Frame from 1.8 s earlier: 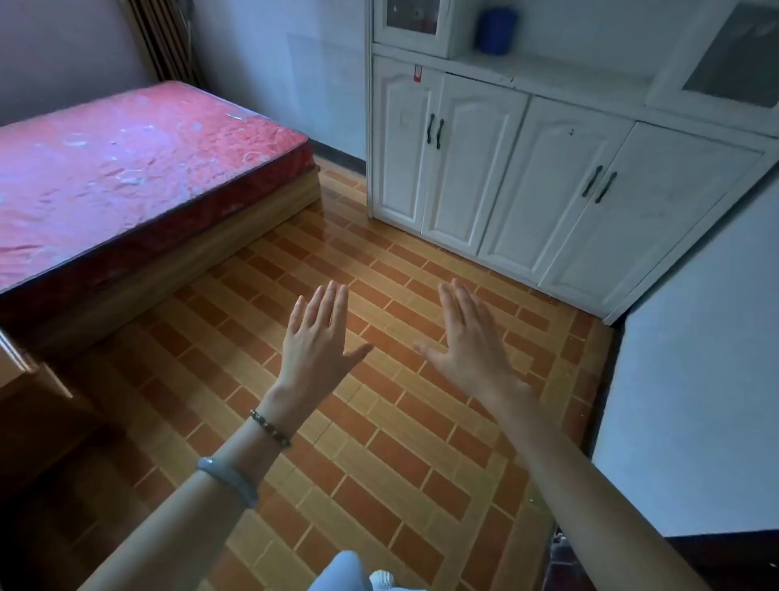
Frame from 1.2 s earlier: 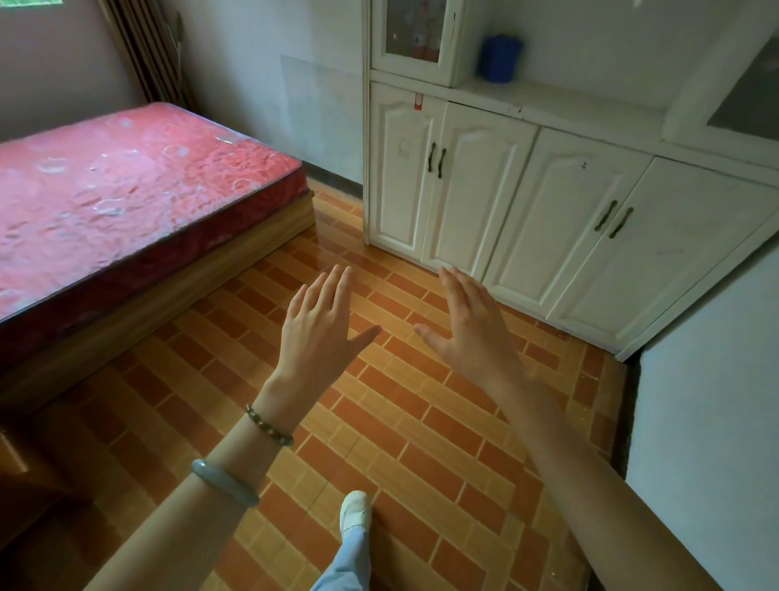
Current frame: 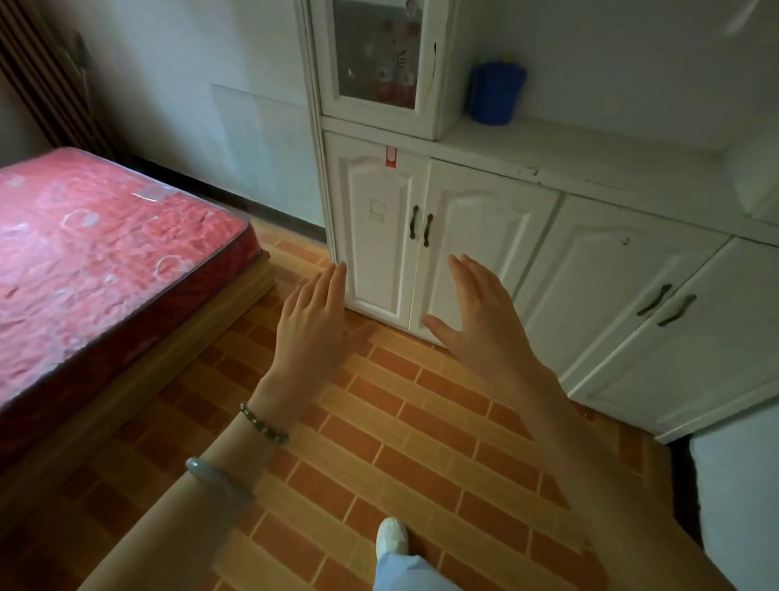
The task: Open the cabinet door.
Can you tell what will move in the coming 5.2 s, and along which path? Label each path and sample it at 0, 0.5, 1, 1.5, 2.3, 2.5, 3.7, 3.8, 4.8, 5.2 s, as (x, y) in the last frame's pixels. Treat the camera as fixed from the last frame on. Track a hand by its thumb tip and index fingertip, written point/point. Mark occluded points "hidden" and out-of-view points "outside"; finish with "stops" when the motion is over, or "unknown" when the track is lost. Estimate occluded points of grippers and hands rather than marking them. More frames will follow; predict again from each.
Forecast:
white-framed glass cabinet door with stickers: (380, 55) (380, 55) (380, 55) (380, 55) (380, 55) (380, 55) outside outside outside outside
left hand: (379, 326)/(342, 268) (395, 228)/(366, 190) (392, 154)/(374, 127) (398, 131)/(384, 106) (427, 29)/outside outside outside outside outside outside
right hand: (423, 311)/(452, 251) (419, 224)/(442, 182) (409, 156)/(431, 126) (409, 134)/(431, 108) (442, 32)/outside outside outside outside outside outside

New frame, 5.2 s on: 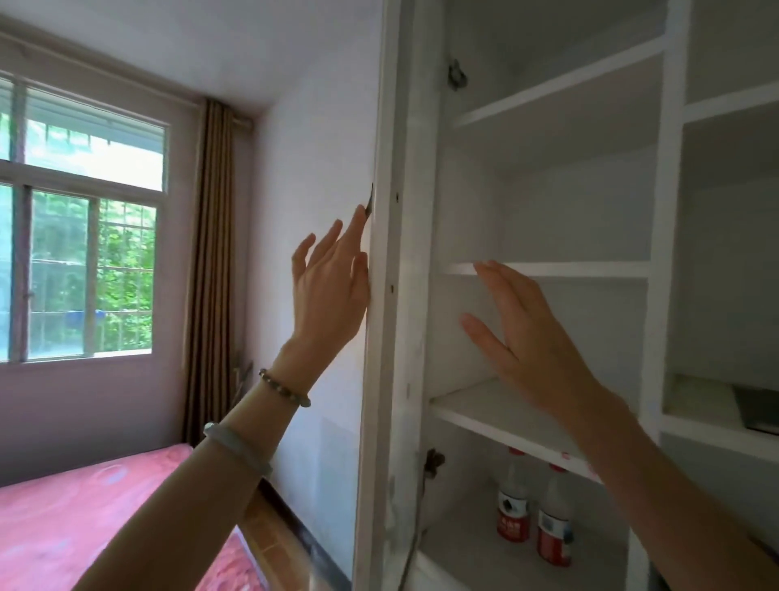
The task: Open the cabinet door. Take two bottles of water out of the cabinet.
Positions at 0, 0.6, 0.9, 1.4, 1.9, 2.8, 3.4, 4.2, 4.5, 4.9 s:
white-framed glass cabinet door with stickers: (399, 299) (370, 286) (368, 290) (359, 286) (374, 449) stops
clear water bottle with red cap: (514, 500) (514, 500) (514, 500) (514, 500) (514, 500) (514, 500) (513, 499) (506, 507) (496, 533) (457, 576)
clear water bottle with red cap: (556, 520) (556, 520) (556, 520) (556, 520) (556, 520) (556, 520) (552, 515) (549, 513) (541, 543) outside
left hand: (354, 256)/(356, 210) (276, 243)/(290, 238) (297, 259)/(281, 238) (273, 267)/(256, 248) (336, 296)/(300, 252) (514, 517)/(489, 488) (528, 513)/(513, 487) (523, 529)/(500, 505) (515, 562)/(485, 536) outside/(445, 565)
right hand: (461, 314)/(475, 262) (403, 320)/(417, 270) (401, 327)/(411, 280) (405, 329)/(417, 284) (415, 337)/(431, 290) (524, 543)/(541, 501) (535, 523)/(557, 506) (533, 528)/(554, 509) (520, 566)/(547, 551) outside/(511, 590)

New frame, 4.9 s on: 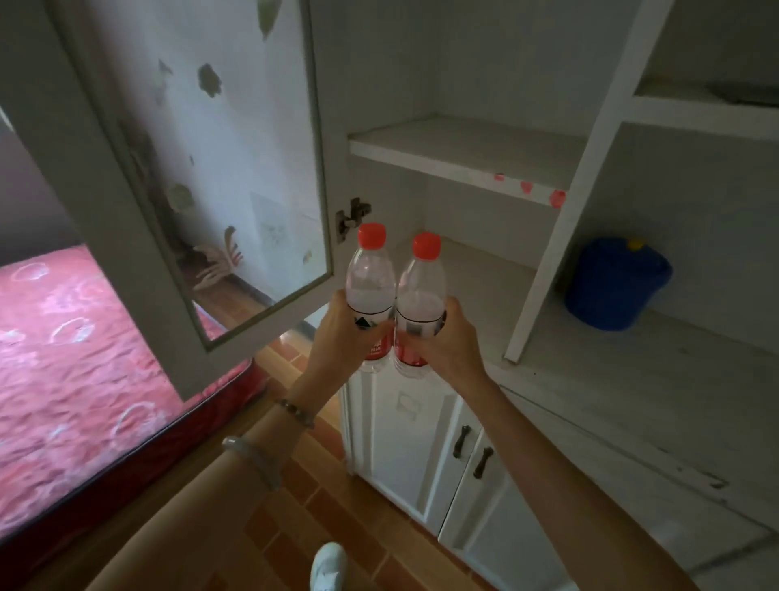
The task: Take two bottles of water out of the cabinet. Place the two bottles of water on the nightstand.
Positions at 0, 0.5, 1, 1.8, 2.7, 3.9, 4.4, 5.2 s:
clear water bottle with red cap: (371, 299) (221, 349) outside hidden hidden hidden hidden hidden
clear water bottle with red cap: (420, 306) (299, 331) outside hidden hidden hidden hidden hidden
left hand: (400, 322)/(363, 293) (260, 370)/(209, 342) outside unknown
right hand: (391, 330)/(425, 303) (267, 382)/(302, 326) outside unknown

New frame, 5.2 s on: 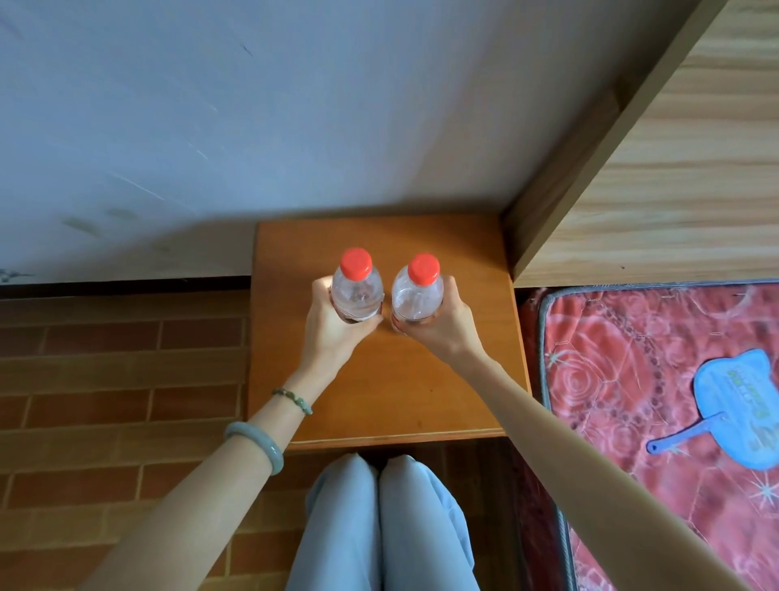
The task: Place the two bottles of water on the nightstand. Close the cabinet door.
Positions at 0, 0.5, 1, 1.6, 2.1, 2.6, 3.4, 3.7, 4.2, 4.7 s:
left hand: (386, 315)/(346, 283) (373, 327)/(319, 270) (258, 301)/outside unknown
right hand: (394, 320)/(426, 284) (401, 333)/(447, 267) (405, 281)/outside unknown

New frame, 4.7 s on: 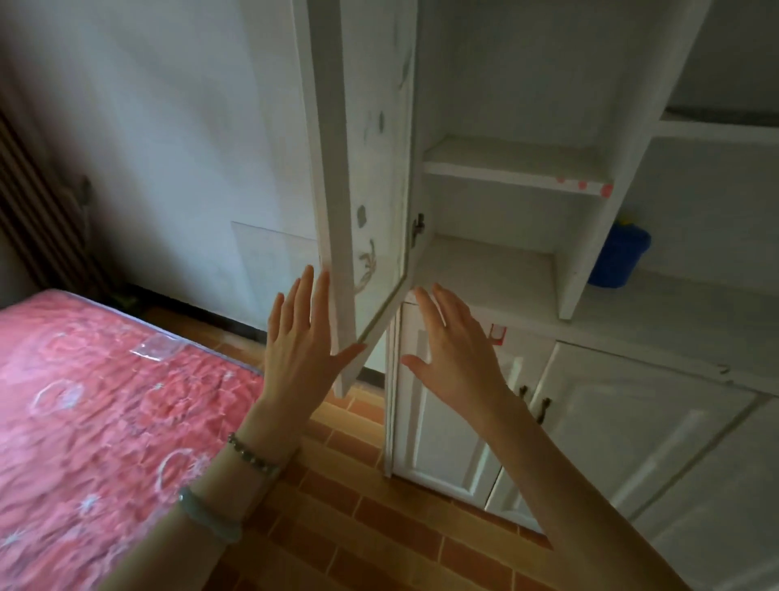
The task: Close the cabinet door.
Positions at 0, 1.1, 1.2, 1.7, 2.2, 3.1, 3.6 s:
white-framed glass cabinet door with stickers: (369, 152) (404, 154) (419, 164) (509, 148) (546, 133) (522, 144) (522, 146)
left hand: (364, 348)/(321, 276) (376, 299)/(354, 256) (399, 300)/(375, 258) (519, 313)/(522, 260) (598, 292)/(606, 242) (583, 275)/(598, 230) (591, 278)/(598, 230)
right hand: (397, 355)/(417, 283) (433, 324)/(449, 257) (444, 330)/(463, 262) (545, 326)/(579, 260) (637, 308)/(677, 248) (607, 276)/(638, 229) (609, 283)/(640, 234)

